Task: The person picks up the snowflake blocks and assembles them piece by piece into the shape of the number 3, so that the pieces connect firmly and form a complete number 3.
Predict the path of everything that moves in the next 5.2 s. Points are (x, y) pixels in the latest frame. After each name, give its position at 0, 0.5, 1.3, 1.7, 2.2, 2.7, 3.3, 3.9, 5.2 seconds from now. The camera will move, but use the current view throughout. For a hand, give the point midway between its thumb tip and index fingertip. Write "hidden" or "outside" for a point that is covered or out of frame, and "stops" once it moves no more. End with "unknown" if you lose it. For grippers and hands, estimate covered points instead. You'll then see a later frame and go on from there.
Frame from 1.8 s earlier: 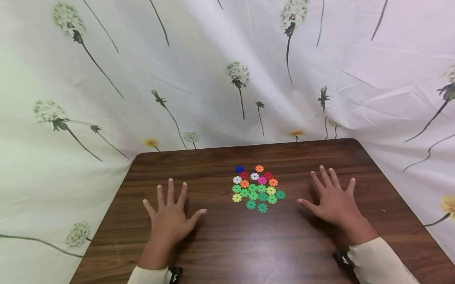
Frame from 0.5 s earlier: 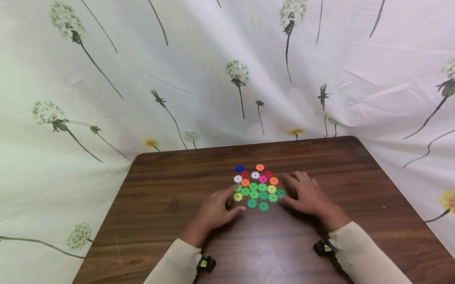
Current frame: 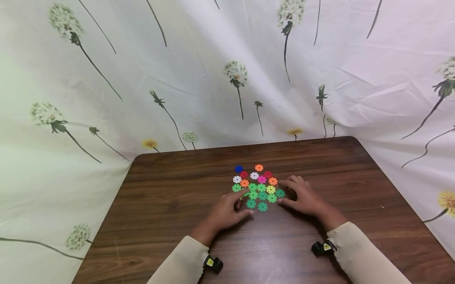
dark green snowflake block: (280, 193) (280, 193) (280, 193) (280, 193) (280, 193) (279, 191) (279, 186) (270, 189) (259, 194)
right hand: (269, 191) (269, 193) (268, 192) (268, 193) (269, 194) (270, 192) (270, 187) (262, 190) (251, 194)

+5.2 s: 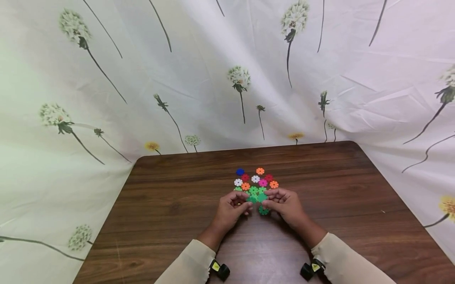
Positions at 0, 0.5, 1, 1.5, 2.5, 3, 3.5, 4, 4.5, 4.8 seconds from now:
right hand: (254, 198) (254, 199) (254, 200) (253, 200) (252, 204) (251, 205) (252, 203) (253, 203) (253, 208) (252, 210)

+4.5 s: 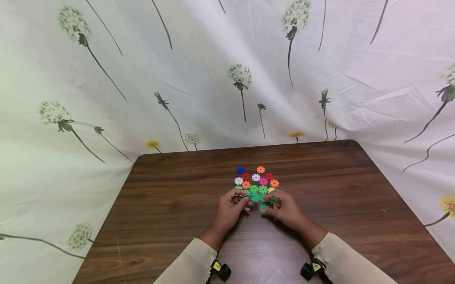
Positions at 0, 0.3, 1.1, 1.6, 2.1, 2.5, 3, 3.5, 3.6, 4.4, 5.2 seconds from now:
dark green snowflake block: (264, 207) (264, 207) (264, 209) (264, 209) (263, 204) (266, 199) (266, 193) (261, 191) (260, 191) (255, 193) (256, 195)
right hand: (253, 206) (253, 208) (253, 210) (253, 210) (253, 205) (254, 198) (254, 193) (250, 190) (249, 190) (245, 194) (245, 194)

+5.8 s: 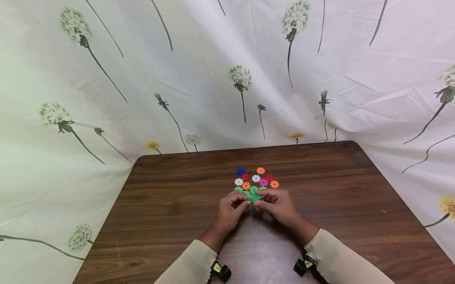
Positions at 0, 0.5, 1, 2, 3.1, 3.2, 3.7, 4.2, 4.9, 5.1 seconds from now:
dark green snowflake block: (256, 198) (255, 200) (254, 197) (253, 198) (247, 194) stops
right hand: (246, 197) (245, 199) (246, 195) (245, 196) (254, 192) (254, 193) (254, 199) (255, 199) (253, 198) (253, 195)

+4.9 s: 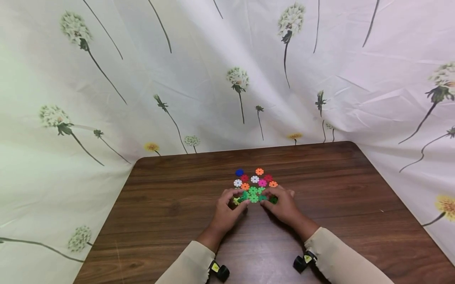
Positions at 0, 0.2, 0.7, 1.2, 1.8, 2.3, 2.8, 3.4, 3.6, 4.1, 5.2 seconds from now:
dark green snowflake block: (242, 199) (242, 199) (243, 200) (243, 200) (244, 201) (244, 200) (244, 200) (245, 202) (244, 201) (246, 201) (248, 206)
dark green snowflake block: (262, 198) (262, 196) (262, 193) (260, 190) (258, 190) (253, 191) (251, 192) (251, 196) stops
right hand: (251, 199) (251, 195) (251, 192) (250, 190) (250, 192) (246, 193) (243, 195) (243, 198) (243, 196) (245, 194) (247, 192)

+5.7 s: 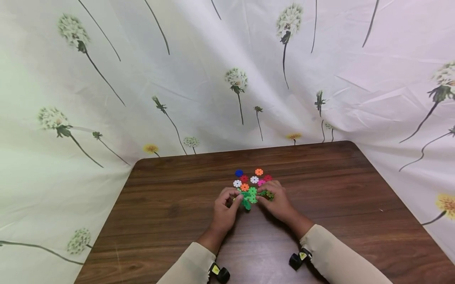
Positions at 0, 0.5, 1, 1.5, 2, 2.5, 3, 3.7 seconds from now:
light green snowflake block: (253, 200) (253, 200) (254, 200) (255, 200) (254, 198) (255, 191) stops

